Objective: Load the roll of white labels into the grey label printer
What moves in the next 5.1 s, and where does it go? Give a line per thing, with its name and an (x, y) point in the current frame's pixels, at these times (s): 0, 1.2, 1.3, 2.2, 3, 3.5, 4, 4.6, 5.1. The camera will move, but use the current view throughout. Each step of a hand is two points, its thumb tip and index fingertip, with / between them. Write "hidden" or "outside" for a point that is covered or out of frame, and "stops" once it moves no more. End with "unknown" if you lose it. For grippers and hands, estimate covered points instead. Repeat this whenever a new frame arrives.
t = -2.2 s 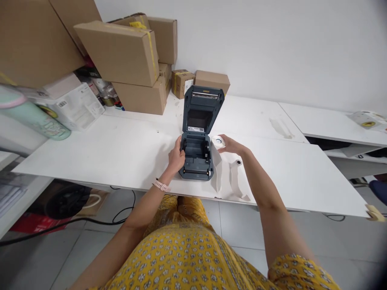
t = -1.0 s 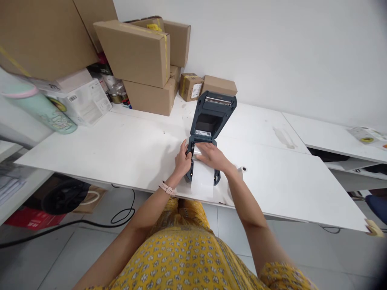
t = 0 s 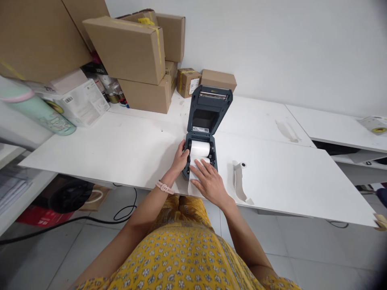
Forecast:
grey label printer with hinged lid: (203, 136) (203, 137) (203, 137) (202, 153) (202, 154) (201, 155) (202, 154) (203, 154) (204, 140)
left hand: (187, 149)/(186, 139) (198, 174)/(187, 152) (197, 177)/(185, 154) (192, 161)/(184, 152) (187, 173)/(180, 164) (203, 190)/(194, 195) (183, 174)/(182, 173) (186, 164)/(182, 153) (187, 144)/(183, 134)
right hand: (192, 180)/(189, 167) (238, 114)/(236, 99) (239, 85)/(224, 82) (214, 165)/(217, 155) (215, 166)/(218, 155) (215, 166)/(216, 156) (203, 169)/(201, 163) (220, 171)/(217, 157) (233, 117)/(230, 99)

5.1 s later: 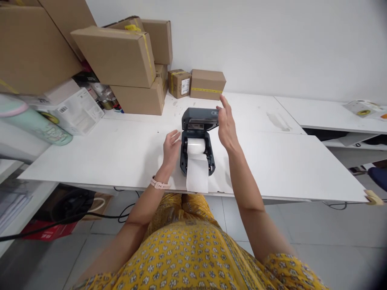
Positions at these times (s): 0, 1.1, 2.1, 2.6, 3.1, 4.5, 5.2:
grey label printer with hinged lid: (198, 135) (197, 127) (198, 133) (198, 131) hidden (197, 132) (196, 135)
large roll of white labels: (196, 147) (201, 140) (224, 144) stops
small roll of white paper: hidden hidden (238, 158) (201, 143) (196, 152) stops
left hand: (182, 141)/(178, 132) (184, 151)/(179, 134) stops
right hand: (221, 110)/(218, 94) (204, 151)/(195, 126) (240, 162)/(236, 153) (207, 148)/(201, 141) (194, 154)/(188, 151) (195, 179)/(188, 169) (224, 98)/(211, 98)

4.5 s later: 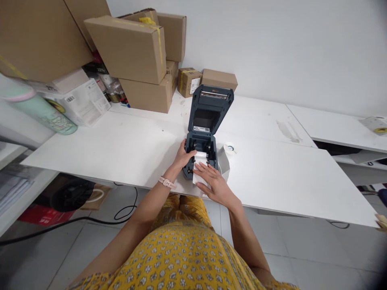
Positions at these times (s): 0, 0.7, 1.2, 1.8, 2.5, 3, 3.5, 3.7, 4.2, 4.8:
grey label printer with hinged lid: (203, 135) (203, 139) (203, 153) (203, 154) (202, 155) (203, 153) (205, 150) (204, 147) (203, 135) (204, 135)
left hand: (196, 151)/(188, 138) (200, 180)/(182, 160) (194, 170)/(182, 157) (193, 165)/(188, 157) (208, 183)/(202, 194) (188, 177)/(186, 188) (181, 156)/(186, 148) (183, 144)/(184, 135) (195, 151)/(187, 136) (188, 153)/(189, 133)
right hand: (197, 185)/(190, 173) (238, 104)/(223, 102) (214, 168)/(224, 156) (214, 168)/(219, 158) (214, 168)/(219, 158) (203, 167)/(201, 162) (222, 167)/(225, 151) (230, 142)/(235, 122) (212, 131)/(205, 127) (202, 157)/(192, 152)

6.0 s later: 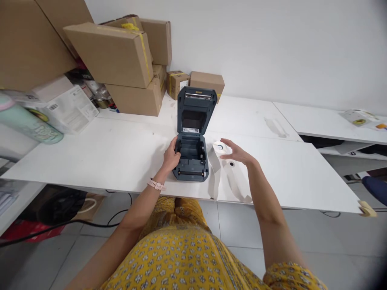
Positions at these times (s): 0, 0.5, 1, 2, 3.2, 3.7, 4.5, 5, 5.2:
grey label printer with hinged lid: (193, 136) (193, 136) (192, 136) (193, 135) (191, 138) (192, 154) stops
large roll of white labels: (220, 149) (204, 150) (190, 151) stops
left hand: (178, 155)/(177, 136) (179, 155)/(177, 136) (178, 155)/(175, 137) (180, 153)/(177, 139) (187, 178)/(176, 160) unknown

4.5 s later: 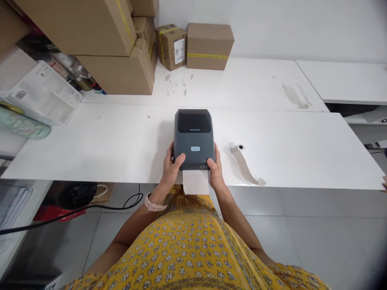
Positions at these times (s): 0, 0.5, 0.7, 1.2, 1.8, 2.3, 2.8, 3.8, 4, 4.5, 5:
grey label printer with hinged lid: (194, 140) (195, 140) (194, 141) (195, 141) (192, 140) (193, 144) (194, 143) (194, 117) (193, 118) stops
large roll of white labels: (193, 135) (193, 135) (193, 135) (193, 135) (193, 135) (193, 135) (193, 135) (193, 135) (192, 135) (220, 129) (220, 135)
left hand: (184, 153)/(178, 141) (180, 158)/(174, 147) (183, 176)/(183, 178) unknown
right hand: (209, 159)/(215, 143) (208, 158)/(216, 143) (209, 160)/(215, 144) (209, 159)/(214, 144) (189, 157)/(193, 155) (209, 164)/(208, 148) (218, 164)/(215, 147) (190, 120)/(185, 101) (189, 142)/(180, 123) (218, 144)/(209, 99) (220, 141)/(217, 116)

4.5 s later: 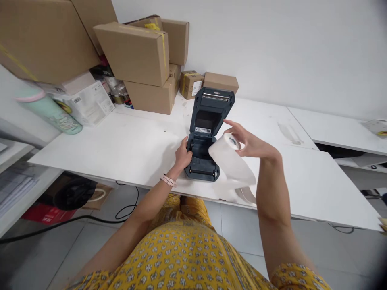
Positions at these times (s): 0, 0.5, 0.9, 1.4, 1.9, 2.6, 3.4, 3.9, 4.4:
large roll of white labels: (228, 145) (226, 152) stops
small roll of white paper: (241, 167) (241, 167) (242, 167) (210, 151) (199, 155) (198, 156) (202, 155) stops
left hand: (190, 153)/(188, 136) (190, 153)/(189, 137) (190, 153)/(190, 137) (190, 153)/(190, 137) (190, 153)/(190, 137) (190, 153)/(189, 138) (193, 151)/(190, 137) (196, 149)/(191, 135) (197, 149)/(191, 135)
right hand: (226, 155)/(222, 122) (225, 157)/(224, 137) (244, 169)/(238, 160) (214, 156)/(209, 150) (199, 158)/(194, 150) (198, 165)/(193, 157) (199, 176)/(193, 166) (203, 176)/(195, 168) (204, 177)/(197, 169)

